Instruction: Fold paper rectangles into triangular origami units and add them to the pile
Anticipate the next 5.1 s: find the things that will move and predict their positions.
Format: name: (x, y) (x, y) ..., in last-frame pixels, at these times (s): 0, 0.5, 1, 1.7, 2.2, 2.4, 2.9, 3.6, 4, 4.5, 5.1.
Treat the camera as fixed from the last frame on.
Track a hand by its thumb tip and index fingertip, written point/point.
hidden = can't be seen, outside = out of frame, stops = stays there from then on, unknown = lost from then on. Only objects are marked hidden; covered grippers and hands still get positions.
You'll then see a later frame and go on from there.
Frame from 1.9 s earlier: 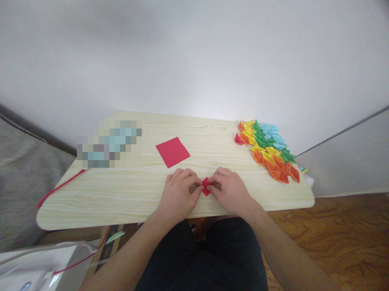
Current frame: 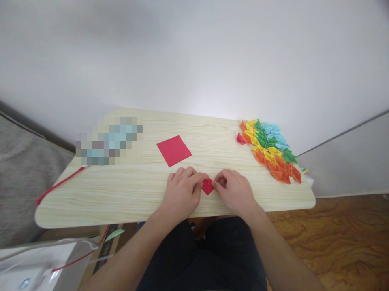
folded red origami unit: (207, 187) (207, 186) (207, 186) (207, 186) (218, 181) (223, 185) (227, 187) (215, 179) (208, 180) stops
left hand: (201, 182)/(208, 180) (200, 181)/(207, 180) (199, 182)/(209, 178) (202, 180)/(207, 181) (212, 180)/(210, 182) (217, 186)/(211, 185) (222, 195)/(226, 181) (208, 182)/(212, 178) (202, 185)/(208, 183) (201, 187)/(204, 189) (201, 183)/(200, 184)
right hand: (214, 182)/(217, 184) (215, 182)/(216, 185) (213, 182)/(216, 183) (212, 182)/(213, 184) (214, 187)/(218, 184) (219, 186)/(219, 183) (229, 186)/(230, 182) (220, 185)/(215, 176) (215, 189)/(209, 177) (212, 189)/(209, 187) (214, 183)/(213, 184)

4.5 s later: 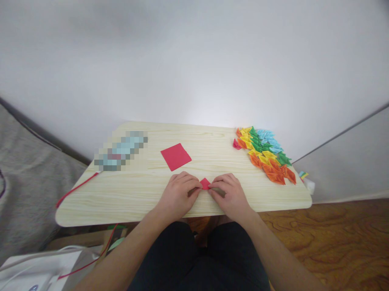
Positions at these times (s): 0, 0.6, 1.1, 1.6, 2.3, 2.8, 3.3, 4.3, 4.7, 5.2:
folded red origami unit: (205, 184) (205, 183) (205, 182) (205, 182) (204, 183) (206, 183) (203, 182) (204, 183) (205, 182) (201, 174)
left hand: (200, 188)/(203, 190) (200, 185)/(200, 186) (201, 183)/(198, 185) (200, 183)/(197, 185) (200, 183)/(206, 179) (201, 183)/(205, 179) (199, 183)/(206, 180) (196, 193)/(201, 188) (195, 192)/(200, 187) (197, 177)/(200, 175)
right hand: (211, 191)/(208, 188) (213, 185)/(212, 185) (211, 184)/(212, 187) (211, 183)/(214, 186) (211, 184)/(213, 184) (215, 187)/(206, 185) (211, 193)/(203, 187) (209, 195)/(201, 187) (207, 185)/(206, 181) (207, 176)/(203, 174)

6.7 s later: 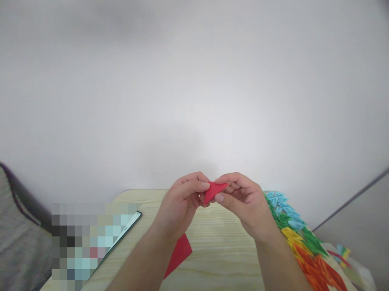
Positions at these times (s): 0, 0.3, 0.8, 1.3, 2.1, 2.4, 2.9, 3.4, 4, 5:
folded red origami unit: (213, 191) (216, 187) (224, 176) (221, 179) (215, 186) (213, 190) (215, 194) (217, 189) (218, 188) (220, 186)
left hand: (209, 184)/(208, 193) (213, 181)/(211, 193) (216, 180)/(220, 178) (224, 187)/(219, 175) (211, 182)/(213, 185) (212, 186)/(215, 192) (212, 190)/(216, 198) (212, 185)/(216, 188) (212, 186)/(218, 183) (213, 186)/(215, 184)
right hand: (216, 196)/(216, 184) (218, 188)/(217, 183) (227, 179)/(226, 172) (228, 178)/(224, 177) (217, 185)/(214, 189) (217, 189)/(216, 186) (218, 191)/(217, 191) (224, 187)/(225, 186) (220, 192)/(222, 178) (220, 184)/(223, 182)

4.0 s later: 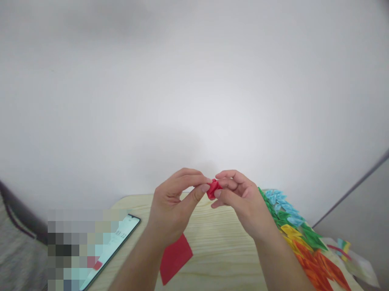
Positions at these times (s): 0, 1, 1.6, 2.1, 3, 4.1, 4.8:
left hand: (207, 187)/(213, 184) (208, 188)/(209, 185) (208, 188)/(211, 187) (208, 191)/(210, 191) (211, 190)/(211, 190) (209, 188)/(210, 192) (204, 184)/(201, 193)
right hand: (215, 193)/(217, 179) (215, 185)/(218, 183) (216, 184)/(214, 185) (214, 189)/(212, 187) (215, 191)/(215, 188) (216, 188)/(217, 191) (221, 183)/(220, 191)

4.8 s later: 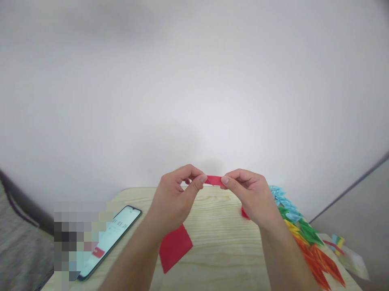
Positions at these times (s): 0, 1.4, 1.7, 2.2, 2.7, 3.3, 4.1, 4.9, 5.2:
folded red origami unit: (213, 180) (210, 181) (210, 176) (210, 179) (209, 181) (210, 181) (211, 182) (207, 202) (238, 218)
left hand: (205, 177)/(203, 187) (206, 179)/(207, 178) (205, 177)/(204, 177) (207, 177)/(205, 178) (205, 177)/(205, 179) (206, 178)/(206, 180) (207, 179)/(206, 182) (206, 194)/(205, 201) (219, 200)/(215, 204)
right hand: (223, 177)/(222, 185) (218, 174)/(220, 193) (216, 179)/(218, 181) (215, 180)/(219, 186) (215, 184)/(221, 181) (216, 184)/(207, 181) (214, 185)/(207, 182) (212, 197)/(207, 201) (242, 211)/(240, 216)

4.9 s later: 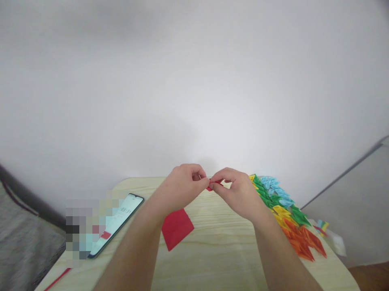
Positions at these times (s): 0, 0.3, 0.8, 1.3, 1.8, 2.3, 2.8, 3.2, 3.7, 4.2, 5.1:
folded red origami unit: (211, 185) (238, 201) (254, 211) (252, 210) (254, 214) (254, 214) (254, 214) (254, 214) (254, 214) (254, 214) hidden
red paper rectangle: (176, 227) (176, 227) (176, 227) (176, 227) (181, 229) (181, 229) (189, 223) (215, 174) (228, 149) (230, 164) (236, 172)
left hand: (209, 180)/(207, 187) (221, 185)/(216, 189) (188, 223)/(186, 213) (176, 237)/(176, 226) (177, 233)/(180, 229) (177, 232)/(179, 231) (180, 219)/(182, 219) (189, 166)/(190, 163) (211, 161)/(208, 153) (216, 169)/(215, 166) (215, 169)/(212, 169)
right hand: (214, 183)/(209, 186) (241, 196)/(238, 201) (258, 208)/(254, 209) (257, 208)/(254, 207) (197, 230)/(193, 220) (190, 232)/(188, 226) (195, 221)/(189, 209) (212, 172)/(209, 171) (225, 168)/(225, 163) (228, 171)/(233, 149) (230, 176)/(221, 175)

